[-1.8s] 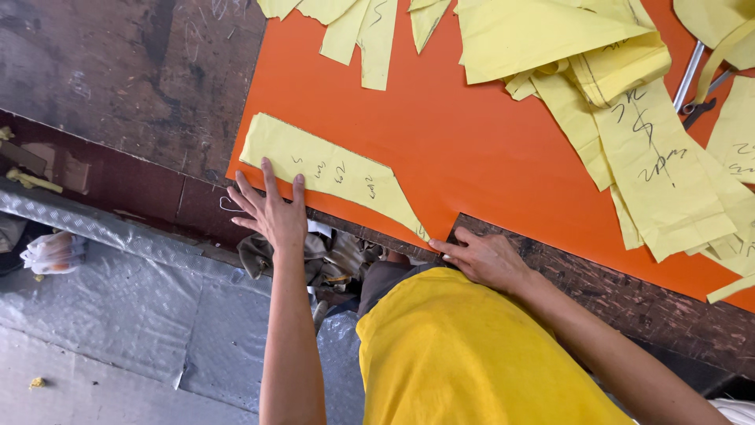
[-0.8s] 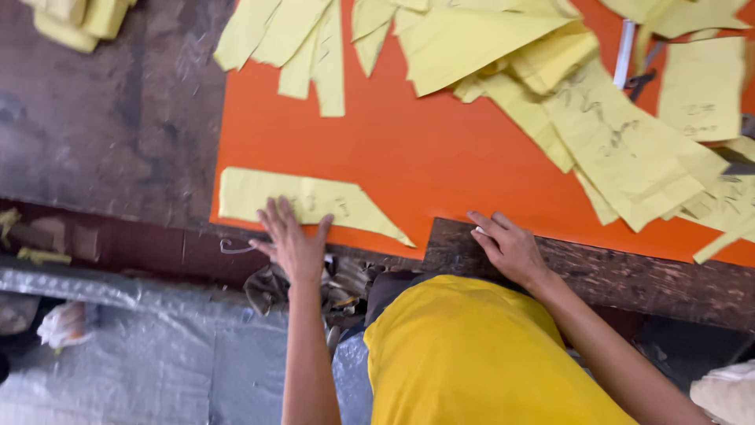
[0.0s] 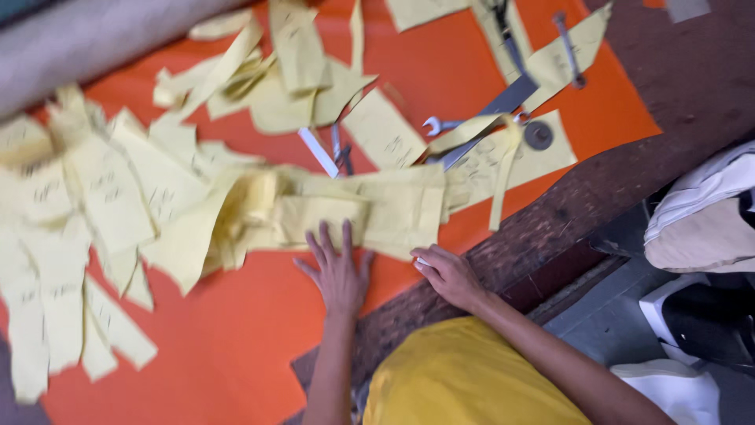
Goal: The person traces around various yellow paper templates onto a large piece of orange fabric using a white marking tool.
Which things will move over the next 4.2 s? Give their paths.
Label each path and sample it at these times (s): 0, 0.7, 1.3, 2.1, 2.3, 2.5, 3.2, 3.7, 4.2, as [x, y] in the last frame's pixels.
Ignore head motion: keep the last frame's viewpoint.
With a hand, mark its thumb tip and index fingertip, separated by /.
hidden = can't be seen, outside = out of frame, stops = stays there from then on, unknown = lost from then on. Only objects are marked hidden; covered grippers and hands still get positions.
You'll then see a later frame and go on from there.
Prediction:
yellow paper template with a square end and slanted point: [319, 220] [286, 154] [266, 124] stops
long curved yellow paper template: [500, 35] [500, 35] [500, 35] [500, 35] [491, 2] [487, 10] [461, 24] [421, 115] [400, 153]
white marking stick: [423, 262] [509, 84] [456, 56] [482, 46] [486, 45] [483, 49] [464, 71] [450, 165] [472, 134]
long thin yellow paper strip: [501, 128] [494, 81] [423, 41] [411, 36] stops
bunch of overlapping yellow paper templates: [395, 210] [377, 162] [363, 178] [335, 154] [333, 135] stops
left hand: [358, 256]/[336, 227] [358, 163]/[311, 144] [365, 223]/[337, 183] [349, 223]/[317, 202] [338, 246]/[307, 224] [345, 242]/[316, 218] [451, 168]/[433, 143] [404, 152]/[387, 142] [376, 175]/[362, 166]
right hand: [420, 263]/[417, 251] [503, 83]/[507, 84] [463, 64]/[453, 37] [485, 53]/[491, 45] [487, 52]/[493, 48] [490, 58]/[494, 52] [477, 80]/[476, 69] [449, 157]/[439, 140] [465, 152]/[450, 151]

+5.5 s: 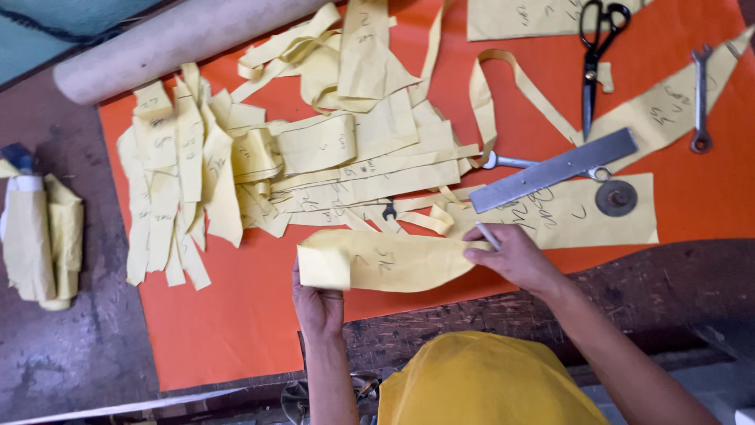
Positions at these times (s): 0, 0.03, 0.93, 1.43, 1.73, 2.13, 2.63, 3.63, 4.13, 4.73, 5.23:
long curved yellow paper template: [383, 261] [384, 261] [258, 345] [226, 352] [212, 358] [206, 362] [217, 357] [225, 355] [219, 357] stops
white marking stick: [488, 236] [492, 236] [350, 296] [300, 304] [293, 309] [292, 310] [297, 308] [304, 310] [292, 314] stops
left hand: [309, 265]/[305, 248] [307, 266]/[302, 249] [178, 362]/[182, 361] [172, 372]/[171, 373] [163, 380]/[162, 384] [201, 371]/[172, 372] [222, 360]/[191, 356] [211, 367]/[182, 368] [192, 377]/[171, 383] [194, 375]/[175, 374] [197, 375]/[168, 371]
right hand: [465, 254]/[466, 245] [469, 254]/[471, 245] [342, 310]/[349, 310] [297, 317]/[302, 313] [286, 318]/[292, 315] [283, 319]/[290, 308] [292, 318]/[297, 309] [300, 317]/[299, 305] [289, 324]/[289, 308] stops

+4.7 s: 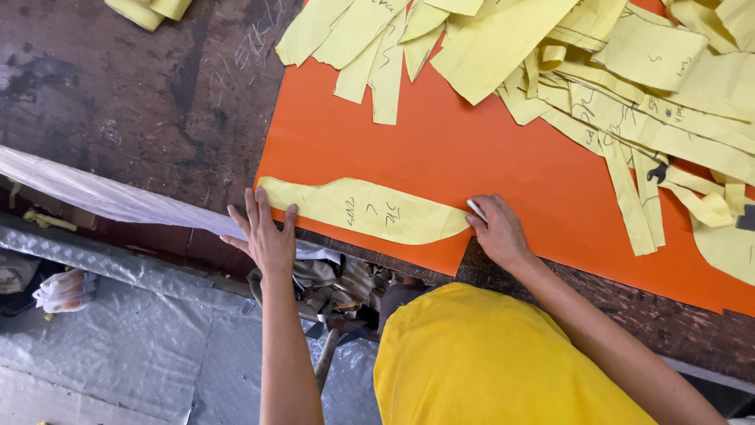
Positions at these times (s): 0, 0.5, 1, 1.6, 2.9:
left hand: [294, 207]/[259, 191] [295, 208]/[253, 182] [295, 209]/[252, 184] [295, 213]/[251, 188] [310, 212]/[263, 184]
right hand: [469, 217]/[473, 208] [465, 219]/[472, 206] [472, 215]/[474, 204] [476, 216]/[479, 209] [477, 218]/[486, 219]

